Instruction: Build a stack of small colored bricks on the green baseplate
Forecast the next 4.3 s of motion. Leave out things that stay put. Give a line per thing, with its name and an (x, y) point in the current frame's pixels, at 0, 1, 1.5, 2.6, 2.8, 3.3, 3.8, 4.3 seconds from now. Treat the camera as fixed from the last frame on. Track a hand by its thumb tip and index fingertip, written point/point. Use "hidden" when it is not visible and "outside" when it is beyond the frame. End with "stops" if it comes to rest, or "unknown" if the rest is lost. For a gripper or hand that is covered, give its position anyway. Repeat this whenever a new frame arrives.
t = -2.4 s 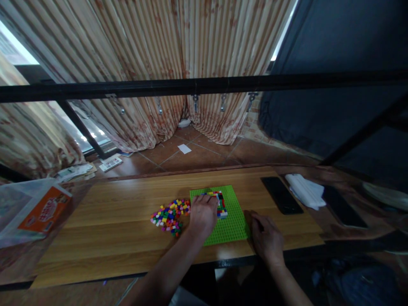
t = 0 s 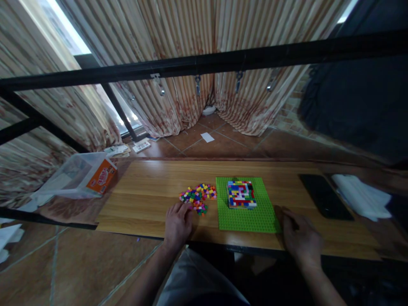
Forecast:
left hand: (189, 211)/(193, 207) (234, 195)/(239, 195) (242, 193)/(243, 192) (238, 193)/(242, 193) (239, 194)/(243, 194) (242, 196)/(244, 194) (213, 195)/(218, 190) (200, 187)/(202, 187)

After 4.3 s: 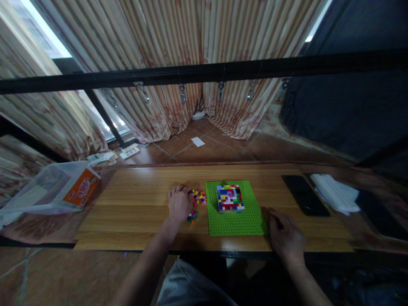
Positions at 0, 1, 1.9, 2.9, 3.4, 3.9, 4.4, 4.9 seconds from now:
small purple brick: hidden (185, 192) (183, 193) (191, 203) (191, 204) hidden hidden hidden
left hand: (190, 194)/(192, 193) (187, 191)/(187, 192) (187, 193)/(186, 195) (194, 205)/(195, 204) (196, 204)/(195, 205) (195, 202)/(192, 204) (192, 203)/(194, 197) (190, 198)/(193, 195)

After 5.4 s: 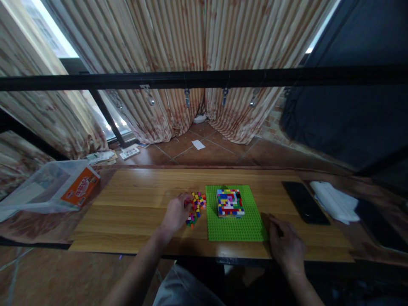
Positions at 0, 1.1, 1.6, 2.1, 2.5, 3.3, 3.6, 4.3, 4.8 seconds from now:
small yellow brick: hidden hidden (204, 200) (227, 198) (227, 199) hidden hidden hidden hidden
left hand: (188, 204)/(194, 201) (194, 197)/(196, 199) (203, 201)/(207, 199) (226, 199)/(230, 200) (225, 199)/(229, 198) (224, 207)/(231, 201) (220, 211)/(230, 200) (171, 226)/(173, 216) (177, 215)/(178, 213)

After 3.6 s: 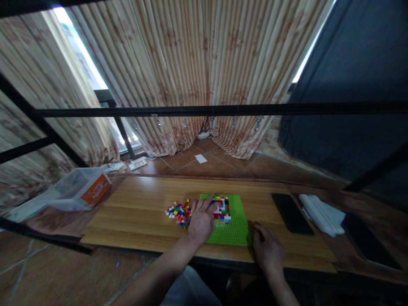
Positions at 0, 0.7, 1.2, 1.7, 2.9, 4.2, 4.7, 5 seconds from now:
left hand: (210, 215)/(220, 206) (167, 227)/(170, 218) (173, 218)/(174, 217) (179, 214)/(179, 212) (185, 206)/(184, 207) (172, 204)/(171, 204) (176, 211)/(180, 211) (178, 211)/(180, 212)

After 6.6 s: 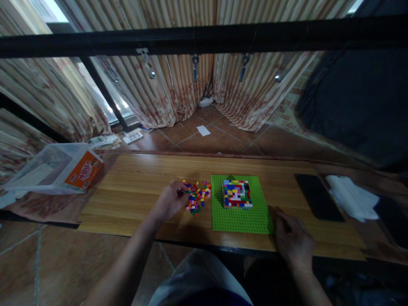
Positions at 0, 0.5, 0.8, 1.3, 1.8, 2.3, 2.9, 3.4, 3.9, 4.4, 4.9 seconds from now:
left hand: (188, 196)/(189, 196) (190, 199)/(184, 195) (190, 200)/(188, 193) (186, 192)/(185, 194) (190, 192)/(190, 198) (188, 191)/(191, 192) (202, 194)/(205, 198) (226, 193)/(230, 192) (227, 192)/(228, 190) (225, 186)/(224, 184) (228, 187)/(225, 181)

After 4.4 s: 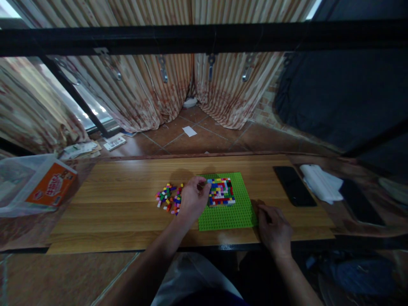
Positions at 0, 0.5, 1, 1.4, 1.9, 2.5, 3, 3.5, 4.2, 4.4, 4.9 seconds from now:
small dark blue brick: hidden hidden hidden hidden hidden hidden hidden hidden (205, 192) (209, 189) (213, 188)
left hand: (209, 185)/(208, 183) (212, 186)/(209, 180) (201, 194)/(203, 189) (180, 209)/(179, 205) (167, 203)/(171, 200) (165, 202)/(172, 198) (173, 204)/(178, 198) (176, 202)/(178, 199) (201, 194)/(207, 193) (204, 192)/(210, 189) (211, 192)/(210, 187)

